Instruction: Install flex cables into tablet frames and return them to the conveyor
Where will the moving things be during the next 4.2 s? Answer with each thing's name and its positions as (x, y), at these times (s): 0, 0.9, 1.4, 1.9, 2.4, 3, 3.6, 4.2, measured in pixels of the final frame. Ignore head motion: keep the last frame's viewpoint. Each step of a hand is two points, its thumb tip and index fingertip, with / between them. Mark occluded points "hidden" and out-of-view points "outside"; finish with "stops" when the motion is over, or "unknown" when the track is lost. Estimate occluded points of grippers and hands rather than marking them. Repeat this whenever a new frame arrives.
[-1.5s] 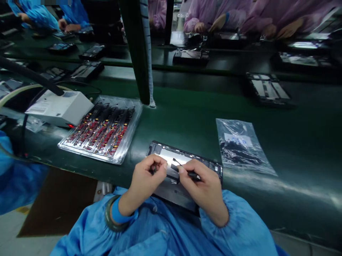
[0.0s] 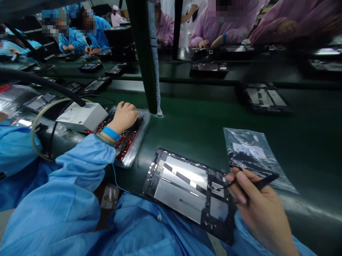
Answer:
open tablet frame with silver battery: (187, 191) (181, 187) (181, 186) (181, 186) (181, 185) (187, 192) (186, 192) (184, 192)
black tweezers: (259, 185) (188, 178) (190, 181) (196, 188) (197, 187) (229, 202) (212, 183) (214, 176)
thin black flex cable: (227, 185) (189, 164) (190, 167) (194, 168) (194, 168) (199, 174) (199, 172) (197, 171)
left hand: (137, 116)/(138, 116) (175, 165)/(179, 163) (176, 168)/(187, 168) (177, 168)/(189, 168) (177, 167)/(188, 167) (182, 169)/(188, 167) (183, 173)/(196, 174) (182, 171)/(194, 174)
right hand: (236, 172)/(231, 169) (198, 173)/(190, 166) (199, 175)/(193, 169) (208, 182)/(197, 173) (204, 179)/(198, 172) (232, 191)/(229, 179) (210, 176)/(211, 166) (207, 175)/(207, 173)

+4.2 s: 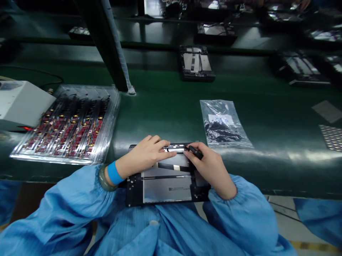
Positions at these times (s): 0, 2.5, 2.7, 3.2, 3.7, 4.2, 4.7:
open tablet frame with silver battery: (167, 175) (140, 140) (158, 119) (150, 85) (142, 53) (104, 64) (104, 64)
black foam pad: hidden (177, 182) (182, 165) (161, 110) (144, 65) hidden hidden
black tweezers: (193, 151) (219, 181) (233, 162) (205, 128) (178, 96) (153, 66) (108, 107)
left hand: (163, 153)/(175, 153) (162, 159)/(155, 167) (160, 139)/(153, 147) (119, 123)/(113, 116) (106, 123)/(99, 116) (94, 119)/(96, 113) (89, 126)/(96, 121)
right hand: (187, 151)/(187, 150) (213, 191)/(190, 169) (225, 160)/(205, 151) unknown

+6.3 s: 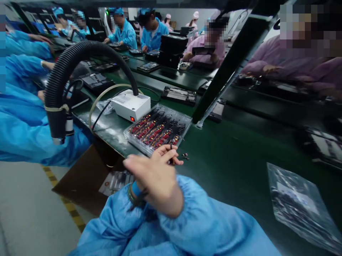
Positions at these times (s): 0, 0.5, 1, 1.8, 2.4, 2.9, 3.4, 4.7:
black tweezers: hidden (184, 157) (200, 138) outside outside (321, 240) (266, 206) (240, 196)
thin black flex cable: (173, 151) (165, 150) (163, 152) (235, 166) (233, 169) (250, 197) (231, 185) (221, 184)
left hand: (179, 150)/(175, 148) (174, 152)/(173, 150) (174, 158)/(180, 151) (240, 175)/(246, 172) (236, 178)/(243, 175) (276, 231)/(271, 215) (253, 205)/(254, 203) (246, 202)/(247, 196)

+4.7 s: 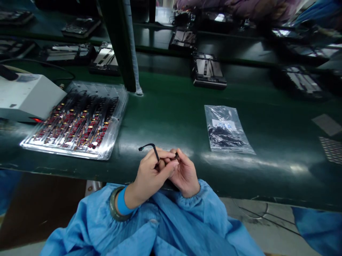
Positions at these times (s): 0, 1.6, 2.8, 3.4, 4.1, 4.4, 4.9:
open tablet frame with silver battery: (208, 70) hidden (177, 174) (177, 174) (177, 174) (177, 174) (174, 172)
black tweezers: (176, 156) (307, 155) (178, 153) (166, 181) (241, 150) (253, 157) (178, 163)
thin black flex cable: (157, 154) hidden (163, 154) (155, 162) (215, 154) (222, 140) (177, 147)
right hand: (176, 149)/(173, 153) (305, 149)/(296, 150) (167, 150)/(162, 149) (161, 165)/(158, 171) (224, 141)/(215, 141) (225, 146)/(221, 140) (186, 153)/(179, 147)

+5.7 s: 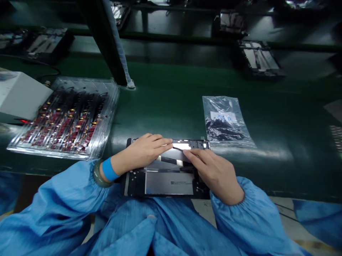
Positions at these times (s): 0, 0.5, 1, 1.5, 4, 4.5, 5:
open tablet frame with silver battery: (168, 169) (169, 168) (168, 168) (169, 168) hidden (186, 123) (157, 59)
black foam pad with grey stripes: (126, 183) (126, 183) (126, 183) (126, 183) (176, 163) (184, 148) (156, 69)
black tweezers: (186, 169) (186, 165) (186, 165) (187, 164) (231, 168) (253, 135) (191, 57)
right hand: (198, 158)/(185, 151) (193, 155)/(184, 149) (195, 155)/(186, 149) (194, 155)/(186, 148) (214, 164)/(200, 154) (222, 126)/(224, 130) (182, 55)/(181, 51)

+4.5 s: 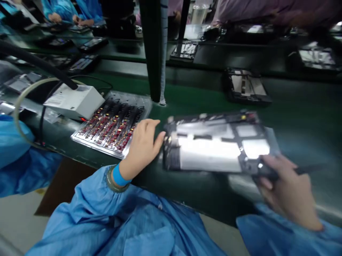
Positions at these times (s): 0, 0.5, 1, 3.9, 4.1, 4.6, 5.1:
open tablet frame with silver battery: (216, 144) (190, 82) (160, 76) stops
black foam pad with grey stripes: (214, 167) (189, 91) (186, 90) hidden hidden hidden hidden
black tweezers: (297, 171) (224, 84) (198, 130) (172, 185) (287, 200) (311, 206) (302, 197)
thin black flex cable: hidden hidden (129, 127) (143, 149) (150, 145) (152, 145) (167, 150)
left hand: (162, 133)/(159, 122) (136, 131)/(129, 125) (132, 128)/(129, 122) (149, 148)/(151, 154) (154, 151)/(155, 149) (154, 149)/(158, 138) (168, 154)/(173, 150)
right hand: (257, 154)/(258, 159) (215, 82)/(214, 78) (186, 125)/(181, 127) (161, 168)/(146, 164) (313, 197)/(264, 184) (281, 186)/(288, 188) (274, 179)/(278, 180)

